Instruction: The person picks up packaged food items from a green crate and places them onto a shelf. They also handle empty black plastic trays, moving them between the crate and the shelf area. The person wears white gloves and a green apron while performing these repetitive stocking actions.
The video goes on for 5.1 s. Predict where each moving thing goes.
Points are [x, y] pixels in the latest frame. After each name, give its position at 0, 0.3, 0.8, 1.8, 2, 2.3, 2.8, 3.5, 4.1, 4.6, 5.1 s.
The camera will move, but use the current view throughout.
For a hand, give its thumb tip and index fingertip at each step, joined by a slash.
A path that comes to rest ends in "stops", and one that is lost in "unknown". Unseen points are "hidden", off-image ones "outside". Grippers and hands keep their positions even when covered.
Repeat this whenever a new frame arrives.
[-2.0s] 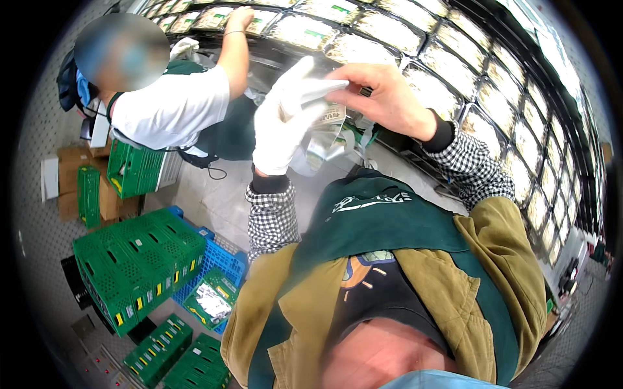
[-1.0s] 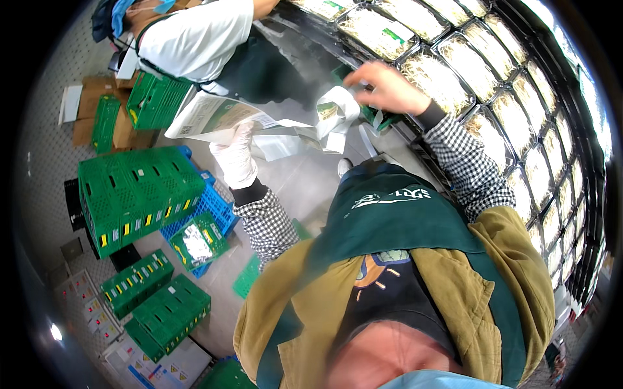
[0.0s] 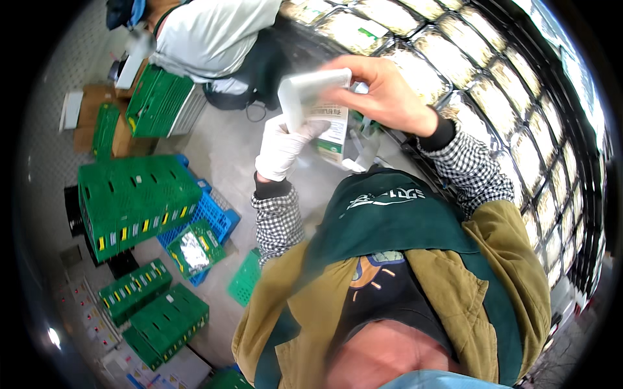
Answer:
long strip of product labels: [326, 117] [361, 90] [379, 87] [407, 59] [398, 47] [426, 44] [437, 53] [465, 65] [447, 58] [461, 93] [430, 81]
green and white label: hidden [378, 86] [406, 16] [427, 6] stops
green and white label: hidden hidden hidden hidden hidden [427, 17] [455, 5] outside stops
green and white label: hidden hidden hidden hidden hidden hidden hidden [498, 19] [495, 35] stops
green and white label: hidden hidden hidden hidden hidden hidden hidden hidden hidden [510, 34] [478, 48]
left hand: [323, 126]/[318, 111] [356, 83]/[353, 75] [373, 104]/[375, 100] [405, 64]/[404, 57] [399, 53]/[398, 48] [424, 15]/[423, 11] [440, 59]/[432, 56] [479, 58]/[474, 50] [444, 70]/[443, 66] [458, 99]/[457, 90] [421, 94]/[425, 92]
right hand: [330, 102]/[316, 76] [375, 94]/[374, 80] [406, 11]/[416, 14] outside/[441, 2] [427, 5]/outside [440, 22]/[440, 12] [455, 2]/[463, 0] [505, 24]/[503, 19] [494, 30]/[477, 23] [524, 39]/[523, 38] [470, 57]/[479, 47]

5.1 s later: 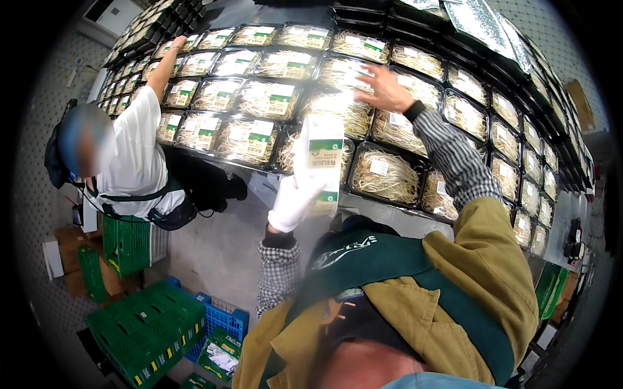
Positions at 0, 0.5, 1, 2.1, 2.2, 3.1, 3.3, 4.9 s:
long strip of product labels: [324, 163] [355, 170] [312, 194] [321, 247] [325, 258] [398, 247] [427, 248] [470, 237]
green and white label: hidden [379, 94] hidden [353, 122] stops
green and white label: hidden hidden hidden [326, 231] [334, 236] [403, 178] stops
green and white label: hidden hidden hidden hidden hidden hidden [417, 226] [423, 138]
left hand: [321, 183]/[325, 174] [347, 190]/[344, 180] [307, 216]/[309, 201] [320, 262]/[322, 250] [324, 260]/[326, 248] [400, 267]/[401, 252] [427, 248]/[421, 229] [473, 243]/[469, 222]
right hand: [355, 98]/[360, 77] [393, 92]/[389, 87] [335, 150]/[331, 131] [334, 225]/[327, 207] [339, 233]/[333, 221] [424, 205]/[422, 178] [443, 238]/[441, 232] [428, 88]/[434, 78]

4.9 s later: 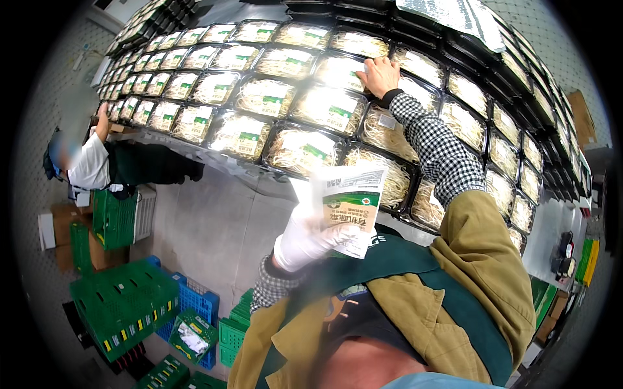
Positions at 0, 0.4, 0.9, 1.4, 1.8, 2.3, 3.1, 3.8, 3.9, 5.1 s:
long strip of product labels: [350, 209] [346, 153] [408, 174] [361, 131] [401, 138] [419, 167] [423, 181] [408, 200] [414, 212] [398, 240]
green and white label: hidden [346, 134] [377, 31] [371, 47] [371, 47] [371, 47] [371, 47] [371, 47] [371, 47] hidden
green and white label: hidden hidden hidden hidden [404, 111] [420, 66] [427, 69] [434, 73] stops
green and white label: hidden hidden hidden hidden hidden hidden [435, 79] [420, 103] stops
green and white label: hidden hidden hidden hidden hidden hidden hidden [400, 175] [408, 185] [410, 140]
left hand: [352, 215]/[352, 191] [352, 137]/[347, 121] [404, 193]/[401, 176] [372, 137]/[363, 125] [409, 106]/[399, 95] [423, 188]/[416, 175] [417, 199]/[416, 191] [415, 187]/[413, 169] [417, 187]/[412, 174] [406, 240]/[403, 229]
right hand: [362, 69]/[370, 59] [362, 119]/[352, 109] [382, 27]/[387, 27] [373, 55]/[365, 51] [422, 100]/[422, 91] [425, 67]/[433, 56] [443, 76]/[441, 75] [424, 179]/[422, 168] [439, 188]/[439, 182] [463, 228]/[464, 229]

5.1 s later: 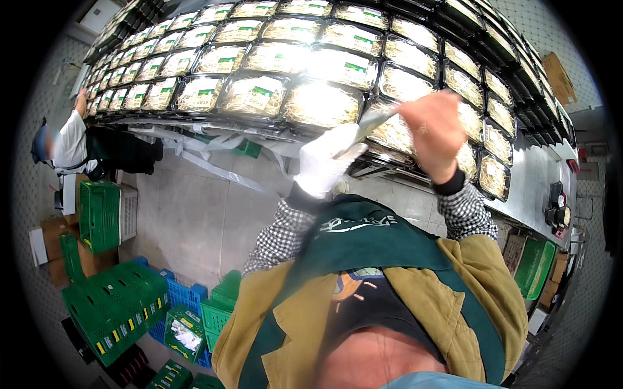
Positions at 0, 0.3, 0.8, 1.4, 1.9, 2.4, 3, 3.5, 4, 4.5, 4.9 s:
long strip of product labels: [349, 148] [345, 190] [360, 161] [442, 199] [450, 157] [463, 172] [458, 132] [450, 120] [451, 90] [443, 106] [477, 119]
green and white label: [375, 119] [338, 111] [343, 114] [343, 114] [343, 114] [343, 114] [343, 114] [343, 114] [343, 114] [343, 114] hidden
green and white label: hidden hidden [366, 151] [417, 137] stops
green and white label: hidden hidden hidden hidden [452, 146] [430, 98] hidden hidden hidden hidden hidden
green and white label: hidden hidden hidden hidden hidden hidden [462, 109] [423, 66] stops
green and white label: hidden hidden hidden hidden hidden hidden hidden hidden [453, 59] [429, 42] [428, 40]
left hand: [357, 146]/[351, 135] [337, 211]/[341, 189] [363, 159]/[358, 143] [427, 219]/[432, 206] [448, 152]/[446, 139] [458, 188]/[455, 181] [464, 118]/[458, 112] [456, 131]/[452, 127] [460, 95]/[453, 89] [448, 126]/[440, 120] [478, 105]/[474, 96]
right hand: [408, 106]/[405, 99] [350, 94]/[354, 84] [380, 154]/[378, 143] [419, 128]/[427, 120] [463, 150]/[465, 142] [429, 89]/[435, 79] [482, 98]/[484, 91] [433, 62]/[434, 51] [475, 53]/[474, 47] [431, 44]/[433, 35] [487, 105]/[490, 97]

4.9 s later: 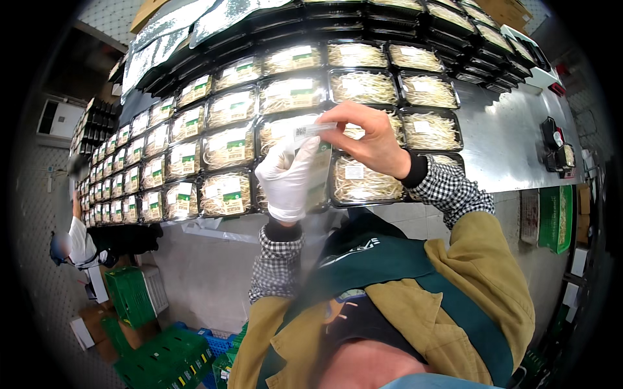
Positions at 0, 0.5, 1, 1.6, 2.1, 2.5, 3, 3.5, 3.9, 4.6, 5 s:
long strip of product labels: [315, 165] [391, 163] [379, 155] [415, 186] [393, 181] [399, 190] [371, 216] [404, 243] [395, 235] [437, 232] [460, 234]
green and white label: [313, 132] [365, 52] [366, 55] [366, 55] [366, 55] [366, 55] [366, 55] [366, 55] [366, 55] hidden hidden
green and white label: hidden hidden [375, 132] [375, 83] [374, 90] stops
green and white label: hidden hidden hidden hidden [388, 161] [417, 106] [379, 133] stops
green and white label: hidden hidden hidden hidden hidden hidden hidden [408, 237] [433, 192] [384, 187] [384, 187]
green and white label: hidden hidden hidden hidden hidden hidden hidden hidden hidden [440, 223] [481, 169]
left hand: [314, 143]/[308, 133] [395, 210]/[391, 190] [391, 179]/[366, 146] [408, 212]/[405, 202] [389, 179]/[381, 165] [402, 212]/[397, 198] [380, 236]/[379, 228] [400, 242]/[369, 222] [401, 254]/[396, 246] [446, 232]/[441, 222] [456, 251]/[448, 244]
right hand: [326, 136]/[322, 124] [367, 47]/[370, 39] [387, 116]/[376, 114] [378, 71]/[380, 67] [400, 149]/[387, 140] [432, 100]/[428, 97] [384, 157]/[375, 137] [420, 226]/[419, 222] [440, 179]/[439, 175] [457, 221]/[456, 218] [486, 158]/[488, 152]

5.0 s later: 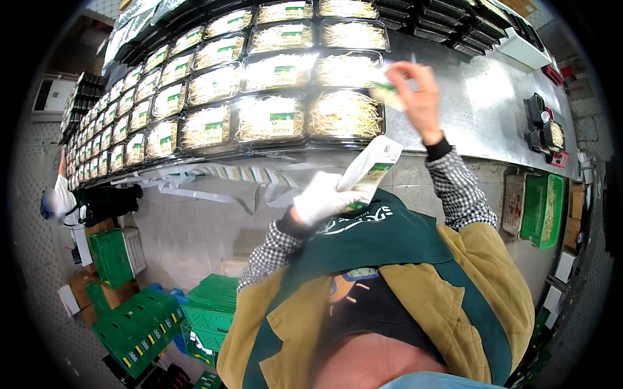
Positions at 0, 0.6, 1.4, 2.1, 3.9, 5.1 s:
long strip of product labels: [369, 173] [353, 127] [351, 110] [357, 99] [230, 190] [194, 163]
green and white label: [386, 94] [362, 110] [362, 110] hidden hidden hidden
green and white label: hidden [354, 120] [364, 71] [364, 71] hidden hidden
green and white label: hidden hidden [352, 99] [369, 35] hidden hidden
left hand: [361, 192]/[356, 185] [356, 131]/[348, 117] [352, 109]/[347, 97] [354, 109]/[351, 106] [235, 188]/[218, 176] [146, 271]/[145, 268]
right hand: [390, 81]/[394, 74] [373, 122]/[371, 113] [367, 86]/[361, 74] [366, 32]/[375, 19] [241, 178]/[234, 173] [189, 153]/[199, 150]

